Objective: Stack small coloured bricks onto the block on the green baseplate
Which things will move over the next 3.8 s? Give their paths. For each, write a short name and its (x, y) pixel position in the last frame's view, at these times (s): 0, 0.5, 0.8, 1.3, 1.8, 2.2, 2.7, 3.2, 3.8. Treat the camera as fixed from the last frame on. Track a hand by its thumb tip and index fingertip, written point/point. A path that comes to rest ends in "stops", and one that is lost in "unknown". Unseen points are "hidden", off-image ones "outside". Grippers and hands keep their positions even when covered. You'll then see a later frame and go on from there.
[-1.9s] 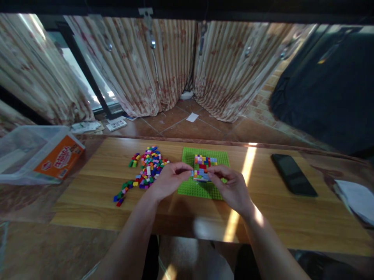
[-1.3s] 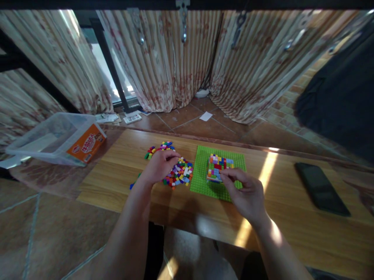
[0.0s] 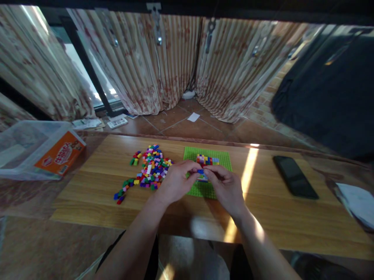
small blue brick: (200, 171) (215, 168) (223, 172) (219, 175) (218, 174) (218, 175) (218, 174) (218, 175) (223, 175)
left hand: (199, 174)/(203, 174) (201, 170)/(205, 169) (194, 168)/(198, 167) (196, 170)/(200, 169) (196, 170)/(200, 169) (195, 170)/(200, 169) (196, 170)/(200, 169) (196, 170)/(200, 170) (202, 170)/(207, 170)
right hand: (206, 171)/(203, 170) (218, 171)/(216, 169) (227, 174)/(225, 174) (222, 176)/(220, 177) (222, 176)/(220, 178) (219, 176)/(221, 176) (219, 175)/(221, 174) (218, 175)/(220, 174) (238, 162)/(239, 162)

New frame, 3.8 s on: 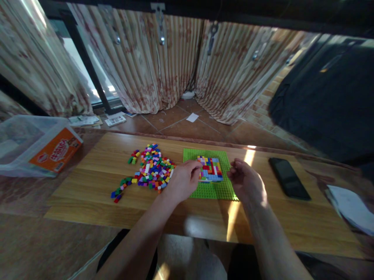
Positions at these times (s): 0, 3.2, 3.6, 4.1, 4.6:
small green brick: hidden hidden (171, 166) (183, 167) (216, 158)
left hand: (198, 170)/(204, 170) (167, 159)/(168, 162) (170, 162)/(170, 170) (184, 167)/(182, 169) (182, 165)/(181, 169)
right hand: (234, 163)/(235, 162) (165, 169)/(163, 167) (174, 171)/(167, 165) (184, 171)/(178, 164) (217, 160)/(215, 154)

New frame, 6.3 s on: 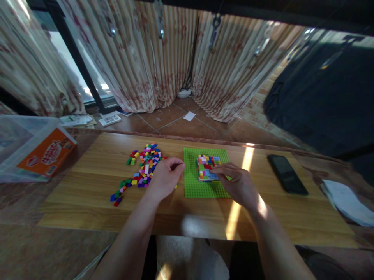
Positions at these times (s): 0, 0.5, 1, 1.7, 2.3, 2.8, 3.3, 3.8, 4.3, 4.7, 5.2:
left hand: (184, 166)/(186, 170) (185, 165)/(186, 169) (184, 166)/(186, 169) (165, 165)/(168, 165) (127, 149)/(132, 149) (119, 157)/(125, 157) (132, 171)/(138, 170) (138, 163)/(144, 157) (142, 162)/(148, 158) (150, 159)/(154, 158) (188, 171)/(187, 170)
right hand: (218, 173)/(209, 174) (216, 167)/(216, 165) (214, 168)/(214, 168) (220, 163)/(219, 165) (168, 186)/(164, 188) (170, 181)/(168, 181) (170, 181)/(168, 181) (172, 181)/(168, 183) (174, 180)/(169, 182) (173, 181)/(168, 184) (187, 175)/(183, 172)

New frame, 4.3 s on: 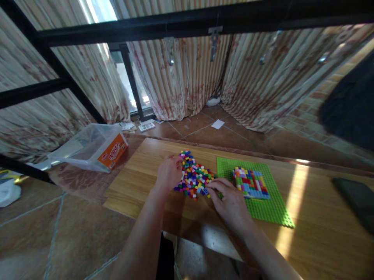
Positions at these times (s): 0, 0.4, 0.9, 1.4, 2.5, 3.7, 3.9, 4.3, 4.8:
green baseplate with multicoloured block: (250, 187) (250, 187) (250, 187) (250, 187) (250, 187) (251, 186) (256, 192) (262, 201) (259, 203)
small dark brick: hidden hidden (224, 182) (242, 180) (250, 190) hidden hidden hidden hidden
left hand: (179, 166)/(184, 162) (186, 164)/(189, 163) (227, 181)/(225, 180) (236, 181)/(234, 189) (235, 186)/(234, 193) (242, 195)/(238, 177) (243, 194)/(243, 180) (242, 182)/(243, 177) (248, 184)/(247, 178)
right hand: (210, 188)/(205, 189) (209, 188)/(204, 191) (227, 185)/(222, 181) (247, 183)/(238, 178) (252, 190)/(250, 193) (261, 170)/(251, 168) (269, 171)/(259, 175) (278, 175)/(267, 186) (271, 177)/(260, 189)

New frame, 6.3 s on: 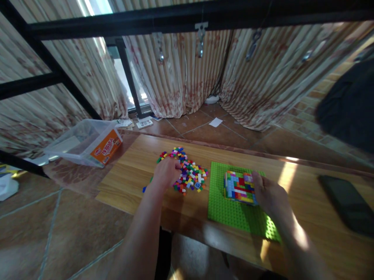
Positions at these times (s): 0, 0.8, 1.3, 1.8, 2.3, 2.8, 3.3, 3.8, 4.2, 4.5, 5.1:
small blue brick: hidden (211, 166) (240, 170) (239, 172) (238, 172) (238, 173) (239, 173) (239, 173) (239, 173) (239, 173) hidden
small light blue brick: hidden hidden hidden hidden hidden hidden hidden hidden hidden (196, 157) (243, 174)
left hand: (178, 171)/(181, 172) (209, 167)/(212, 168) (237, 171)/(243, 171) (238, 172)/(244, 172) (237, 172)/(242, 170) (238, 173)/(241, 171) (238, 173)/(239, 173) (174, 162)/(180, 158) (177, 161)/(180, 159) (197, 159)/(199, 157) (243, 178)/(245, 176)
right hand: (253, 172)/(249, 186) (255, 171)/(248, 183) (256, 171)/(247, 181) (257, 167)/(248, 172) (244, 168)/(236, 170) (243, 169)/(235, 172) (243, 170)/(237, 173) (246, 169)/(239, 171) (252, 166)/(242, 171) (260, 164)/(247, 168) (256, 165)/(246, 170)

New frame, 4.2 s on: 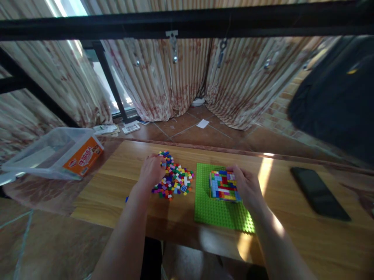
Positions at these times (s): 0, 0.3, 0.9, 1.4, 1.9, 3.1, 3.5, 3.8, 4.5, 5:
small light blue brick: hidden (181, 160) (226, 173) (225, 173) (225, 173) hidden hidden hidden hidden hidden
left hand: (163, 166)/(167, 163) (182, 162)/(185, 160) (226, 177)/(227, 176) (226, 177)/(226, 174) (225, 177)/(223, 170) (180, 190)/(186, 190) (179, 191)/(185, 190) (165, 178)/(172, 177) (165, 158)/(170, 151) (167, 170)/(172, 162)
right hand: (233, 165)/(226, 170) (240, 163)/(230, 167) (237, 164)/(229, 169) (228, 170)/(226, 167) stops

